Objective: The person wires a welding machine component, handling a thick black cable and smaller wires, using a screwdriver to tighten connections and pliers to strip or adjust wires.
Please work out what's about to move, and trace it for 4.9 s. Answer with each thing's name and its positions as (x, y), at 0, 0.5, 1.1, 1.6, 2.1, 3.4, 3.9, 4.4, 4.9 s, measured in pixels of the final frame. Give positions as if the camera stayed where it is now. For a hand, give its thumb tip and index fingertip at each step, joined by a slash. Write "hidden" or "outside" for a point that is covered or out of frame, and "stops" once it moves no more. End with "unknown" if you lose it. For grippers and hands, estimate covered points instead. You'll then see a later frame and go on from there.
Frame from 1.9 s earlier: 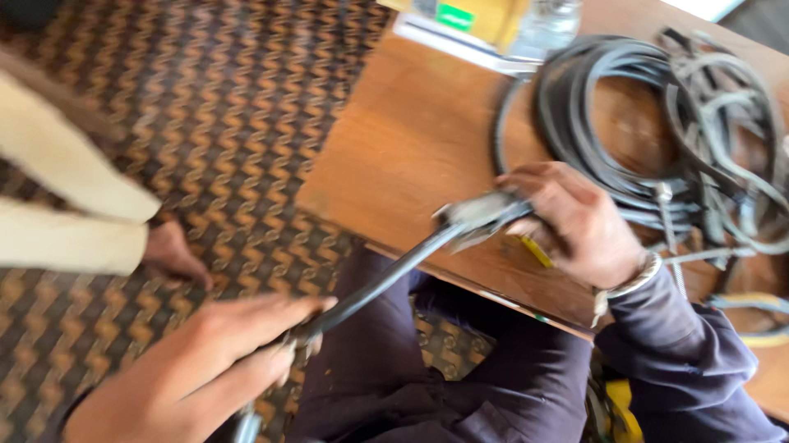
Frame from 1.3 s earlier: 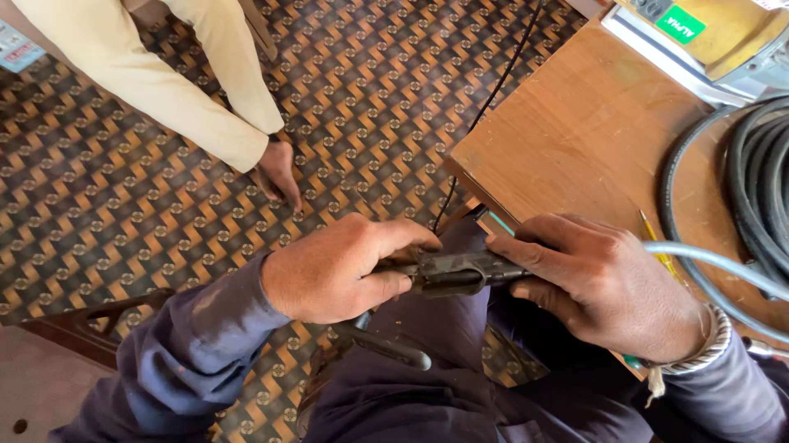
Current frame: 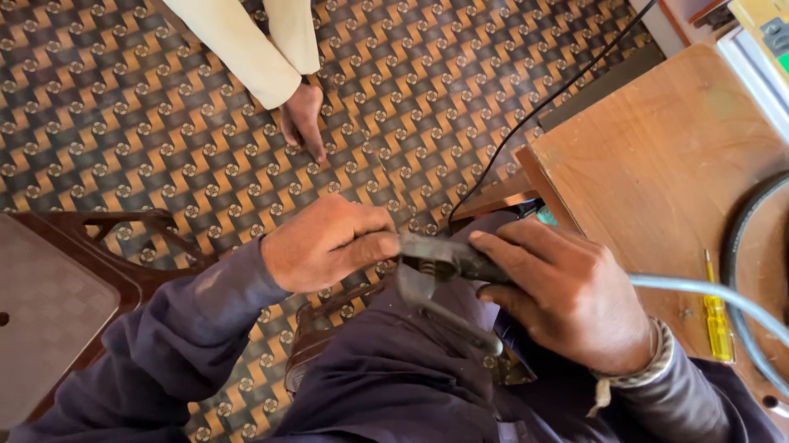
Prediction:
black welding electrode holder with cable: (444, 258) (427, 263) (452, 185) outside outside outside outside outside outside
left hand: (395, 252)/(377, 257) (404, 233)/(383, 252) (464, 202)/(459, 199) unknown
right hand: (488, 302)/(482, 239) (462, 299)/(440, 237) (701, 324)/(772, 291) (747, 435)/outside outside outside outside unknown

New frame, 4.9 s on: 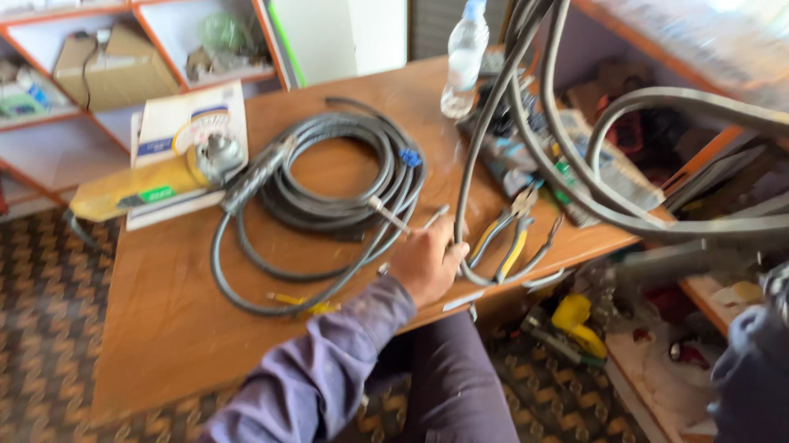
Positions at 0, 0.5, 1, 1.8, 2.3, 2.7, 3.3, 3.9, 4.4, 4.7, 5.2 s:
grey cable with plug connector: (616, 160) (685, 207) (712, 249) (242, 425) outside outside outside outside outside outside outside
left hand: (474, 247)/(461, 225) (501, 234)/(498, 235) (374, 291)/(405, 293) outside/(218, 436) outside outside outside outside outside outside outside

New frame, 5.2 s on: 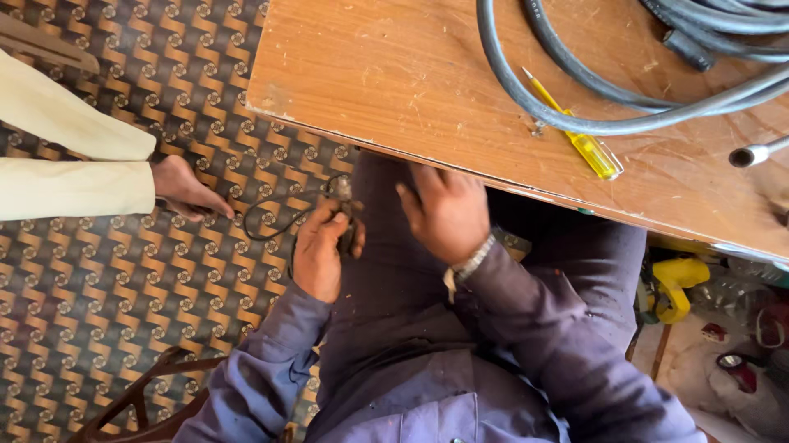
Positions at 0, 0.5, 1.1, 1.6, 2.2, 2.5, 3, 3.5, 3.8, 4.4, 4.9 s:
grey cable with plug connector: (296, 219) (272, 226) (260, 240) (299, 248) (317, 259) (269, 239) (206, 194) (263, 201) (257, 219) (251, 266) (241, 265)
green hex key case: hidden (382, 164) (408, 226) (645, 285) (478, 213) (413, 203) (464, 154) (452, 149) (442, 148) (434, 207) (337, 67)
left hand: (343, 218)/(362, 214) (362, 217)/(352, 221) (371, 217)/(348, 222) (442, 246)/(430, 247) (408, 209)/(444, 180) (378, 192)/(408, 165) (408, 143)/(492, 105) (416, 206)/(434, 73) (349, 174)/(460, 95) (378, 227)/(467, 217) (333, 174)/(375, 193)
right hand: (403, 189)/(413, 152) (415, 179)/(403, 158) (467, 247)/(453, 246) (673, 332)/(701, 342) (503, 301)/(511, 266) (497, 244)/(498, 184) (581, 252)/(573, 157) (512, 251)/(527, 155) (494, 214)/(506, 168) (521, 87)/(491, 25) outside

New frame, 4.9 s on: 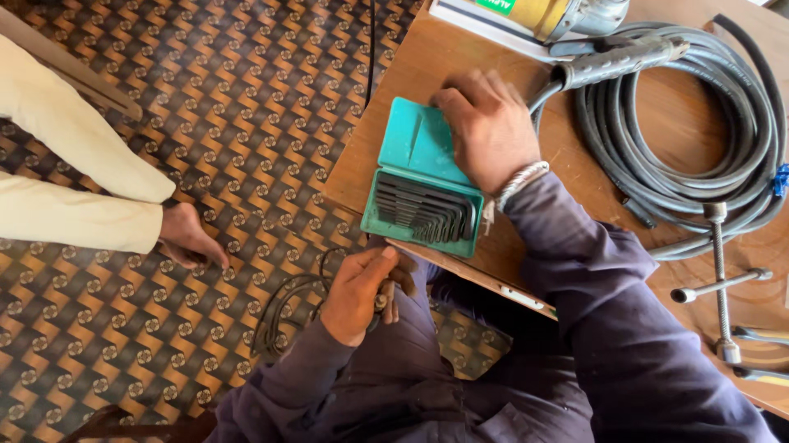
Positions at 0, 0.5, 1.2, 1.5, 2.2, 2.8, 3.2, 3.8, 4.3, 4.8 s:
grey cable with plug connector: (296, 310) (293, 297) (293, 284) (295, 288) (301, 285) (292, 284) (284, 290) (371, 305) (353, 292) (343, 297)
green hex key case: (425, 185) (430, 198) (424, 206) (424, 206) (439, 193) (443, 178) (440, 195) (428, 186) (440, 175) (440, 175)
yellow tester screwdriver: (576, 266) (576, 266) (576, 266) (576, 266) (576, 266) (576, 266) (576, 266) (576, 266) (568, 258) (586, 297)
left hand: (388, 251)/(414, 271) (350, 236)/(409, 264) (390, 263)/(434, 276) (415, 269)/(433, 281) (373, 237)/(394, 259) (362, 218)/(385, 208) (368, 228)/(384, 224) (393, 212)/(389, 191) (380, 186)/(390, 173) (386, 187)/(393, 172)
right hand: (453, 117)/(439, 103) (455, 216)/(453, 189) (435, 276)/(434, 259) (450, 245)/(443, 229) (479, 209)/(464, 190) (463, 204)/(456, 176) (458, 243)/(445, 208) (446, 241)/(452, 185) (575, 285)/(594, 278) (593, 319)/(608, 303)

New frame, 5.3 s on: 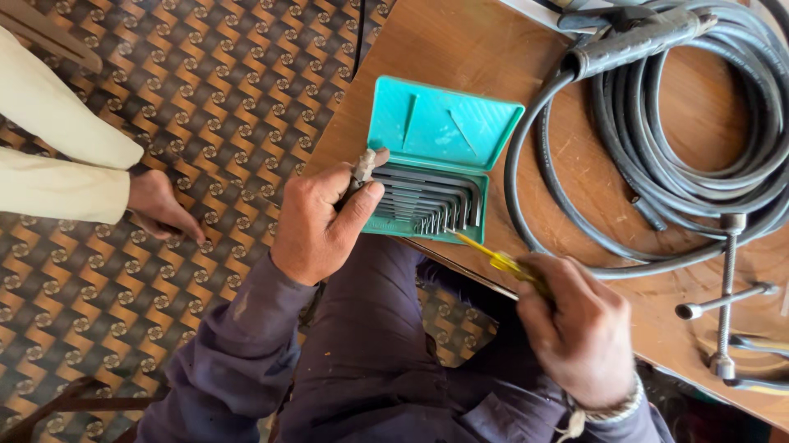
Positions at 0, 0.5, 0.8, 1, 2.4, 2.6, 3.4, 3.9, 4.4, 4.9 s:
grey cable with plug connector: (314, 302) (362, 178) (366, 182) (264, 255) (254, 271) (259, 269) (259, 263) (358, 205) (311, 315) (377, 334)
green hex key case: (436, 164) (436, 164) (436, 165) (440, 165) (437, 174) (438, 175) (438, 176) (429, 194) (463, 190) (463, 190)
yellow tester screwdriver: (499, 260) (489, 251) (492, 255) (487, 260) (493, 216) (493, 213) (477, 180) (457, 232) (587, 349) (578, 365)
dark L-shaped hex key: hidden hidden hidden hidden hidden hidden hidden (438, 206) (557, 339) (563, 367)
left hand: (378, 182)/(377, 168) (376, 184)/(377, 169) (384, 188)/(382, 164) (390, 195)/(381, 187) (395, 209)/(398, 192) (395, 207)/(396, 189) (401, 207)/(388, 200) (382, 216)/(372, 205) (396, 276)/(437, 309) (481, 338)/(522, 326)
right hand: (535, 288)/(533, 262) (517, 287)/(504, 243) (502, 273)/(505, 246) (491, 273)/(502, 257) (500, 226)/(515, 224) (495, 215)/(517, 219) (453, 212)/(482, 173) (460, 224)/(462, 209) (529, 343)/(528, 327) (529, 365)/(540, 348)

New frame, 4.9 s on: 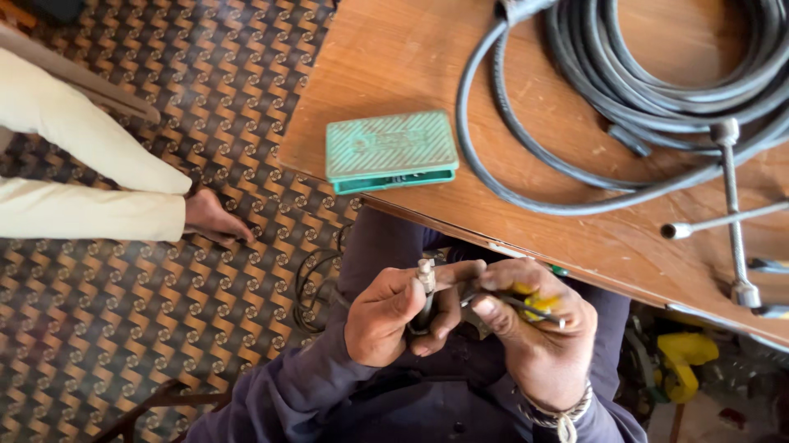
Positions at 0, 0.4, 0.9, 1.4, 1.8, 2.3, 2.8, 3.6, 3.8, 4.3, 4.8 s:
grey cable with plug connector: (320, 283) (349, 279) (337, 283) (327, 278) (325, 277) (332, 274) (341, 271) (349, 275) (358, 276) (363, 291) (360, 311)
yellow tester screwdriver: (538, 303) (548, 300) (589, 304) (551, 302) (526, 308) (514, 313) (495, 328) (508, 315) (515, 276) (513, 281) (531, 298)
dark L-shaped hex key: (512, 302) (533, 303) (561, 311) (509, 286) (501, 286) (498, 281) (491, 292) (482, 308) (490, 296) hidden hidden
left hand: (413, 275)/(476, 271) (428, 276)/(478, 300) (478, 276)/(500, 253) (486, 274)/(482, 258) (485, 277)/(479, 263) (486, 286)/(479, 275) (482, 288)/(474, 277) (480, 286)/(478, 289) (481, 301)/(479, 298) (501, 387)/(504, 360) (478, 321)/(480, 324)
right hand: (476, 303)/(488, 287) (499, 304)/(518, 292) (543, 303)/(551, 280) (514, 300)/(522, 282) (499, 296)/(505, 283) (506, 296)/(512, 281) (503, 295)/(507, 285) (479, 318)/(493, 302) (483, 314)/(496, 280) (504, 289)/(495, 311) (496, 274)/(498, 303)

